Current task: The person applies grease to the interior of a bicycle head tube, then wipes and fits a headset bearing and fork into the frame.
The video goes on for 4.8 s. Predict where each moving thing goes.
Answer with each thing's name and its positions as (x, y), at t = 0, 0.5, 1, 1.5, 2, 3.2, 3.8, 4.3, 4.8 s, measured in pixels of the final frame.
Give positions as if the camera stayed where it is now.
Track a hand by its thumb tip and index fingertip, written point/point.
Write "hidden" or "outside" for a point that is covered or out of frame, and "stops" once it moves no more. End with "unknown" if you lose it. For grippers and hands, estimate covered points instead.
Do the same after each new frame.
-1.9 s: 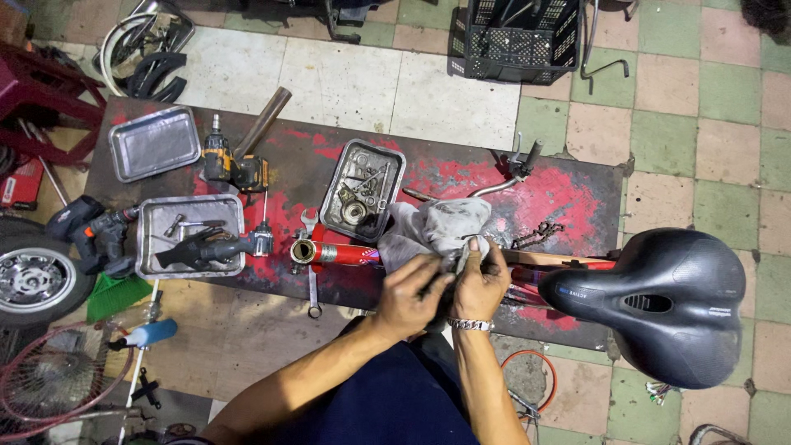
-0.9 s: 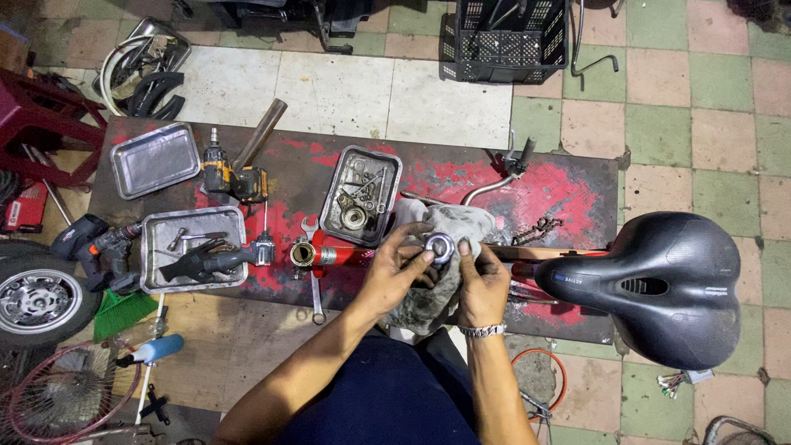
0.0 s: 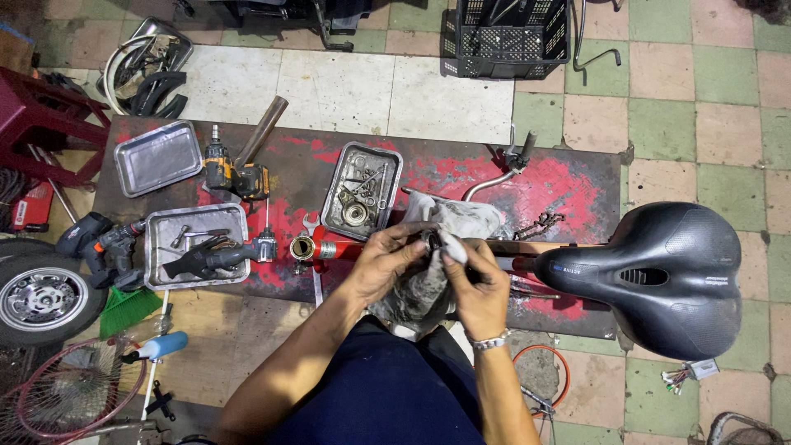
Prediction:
stained grey rag: (430, 262) (432, 262) (439, 236) (468, 233) (500, 201) stops
metal headset bearing cup: (434, 241) (437, 243) (432, 238) (427, 233) (431, 241) (366, 289) (337, 311) (330, 311) (328, 313)
left hand: (420, 244)/(431, 227) (431, 250)/(433, 239) (434, 261)/(436, 241) (423, 242)/(430, 230) (417, 245)/(431, 238) (306, 281)/(298, 249) (317, 273)/(307, 241) (321, 270)/(309, 241) (312, 333)/(309, 284)
right hand: (444, 259)/(447, 241) (463, 246)/(462, 234) (452, 230)/(460, 232) (524, 203)/(542, 193) (482, 231)/(496, 207) (342, 288)/(354, 267) (320, 308)/(330, 296) (313, 309)/(323, 295) (334, 320)/(346, 290)

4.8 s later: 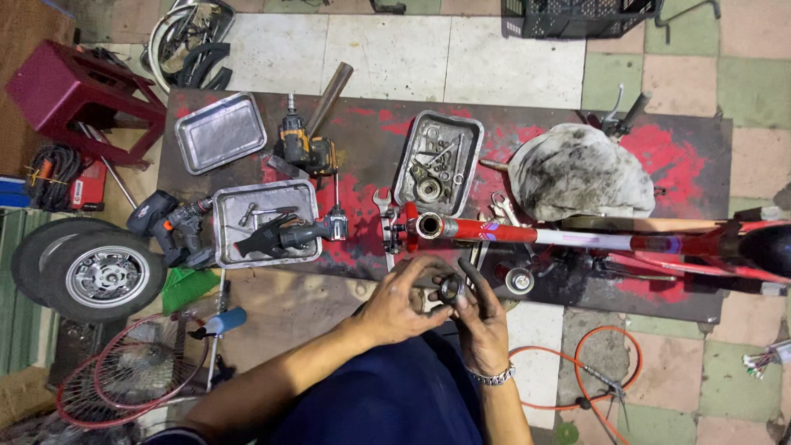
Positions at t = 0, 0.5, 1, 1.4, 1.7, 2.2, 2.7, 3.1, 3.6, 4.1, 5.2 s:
metal headset bearing cup: (450, 289) (508, 310) (523, 332) (527, 332) (525, 333) (528, 316) (505, 309) (500, 300) (503, 298) (498, 294) (499, 294)
left hand: (451, 310)/(441, 258) (454, 290)/(449, 263) (449, 236)/(444, 232) (454, 221)/(450, 218) (454, 219)/(450, 217) (458, 240)/(463, 242) (464, 337)/(495, 307) (457, 327)/(496, 307) (452, 325)/(491, 306) (452, 341)/(486, 307) (447, 321)/(489, 294)
right hand: (462, 297)/(464, 265) (517, 310)/(508, 296) (533, 332)/(523, 324) (538, 333)/(528, 328) (535, 334)/(525, 329) (546, 318)/(525, 305) (532, 321)/(504, 289) (521, 310)/(503, 276) (518, 313)/(509, 273) (501, 316)/(506, 269) (498, 320)/(507, 269)

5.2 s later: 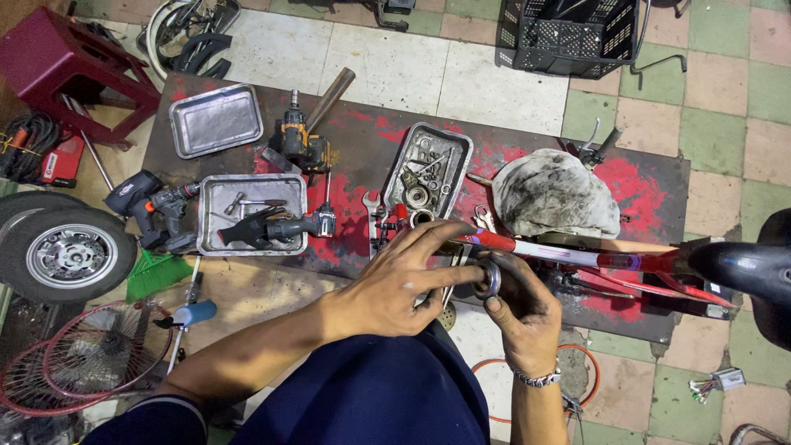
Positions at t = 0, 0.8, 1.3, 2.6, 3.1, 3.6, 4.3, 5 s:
metal headset bearing cup: (487, 278) (494, 284) (488, 275) (495, 279) (485, 284) (483, 287) (489, 293) (494, 297)
left hand: (438, 299)/(481, 274) (435, 300)/(466, 275) (446, 308)/(474, 271) (446, 292)/(475, 274) (433, 304)/(468, 292) (439, 318)/(475, 295) (436, 330)/(475, 294) (434, 328)/(483, 304)
right hand: (486, 301)/(494, 258) (485, 309)/(508, 264) (473, 289)/(506, 253) (478, 303)/(514, 261) (469, 309)/(500, 269) (469, 308)/(493, 274) (478, 322)/(505, 273) (485, 322)/(509, 273)

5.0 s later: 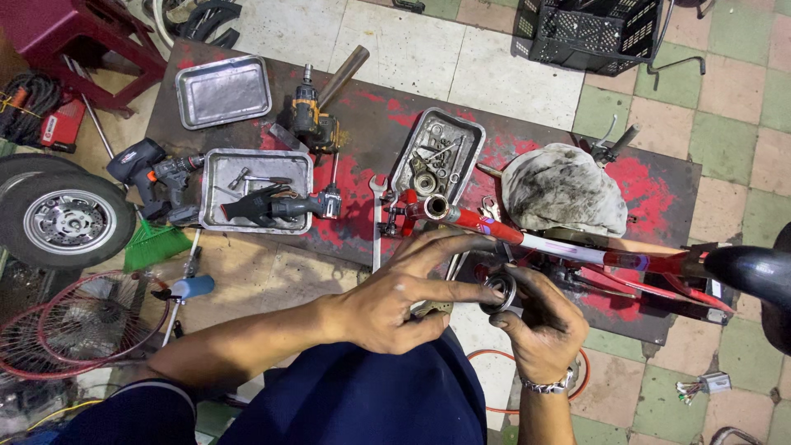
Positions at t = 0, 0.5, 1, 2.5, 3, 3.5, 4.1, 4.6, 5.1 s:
metal headset bearing cup: (499, 293) (500, 290) (492, 289) (485, 266) (489, 270) (491, 273) (494, 284) (488, 281) (507, 283)
left hand: (440, 323)/(491, 301) (443, 303)/(491, 292) (438, 302)/(483, 289) (436, 287)/(456, 237) (437, 294)/(470, 254) (434, 293)/(483, 267) (439, 298)/(485, 279) (431, 315)/(480, 290) (426, 300)/(468, 273)
right hand: (490, 318)/(516, 269) (516, 302)/(513, 268) (504, 298)/(503, 269) (474, 284)/(519, 238) (479, 296)/(511, 252) (481, 297)/(508, 253) (483, 314)/(521, 269) (474, 303)/(507, 268) (533, 294)/(522, 254)

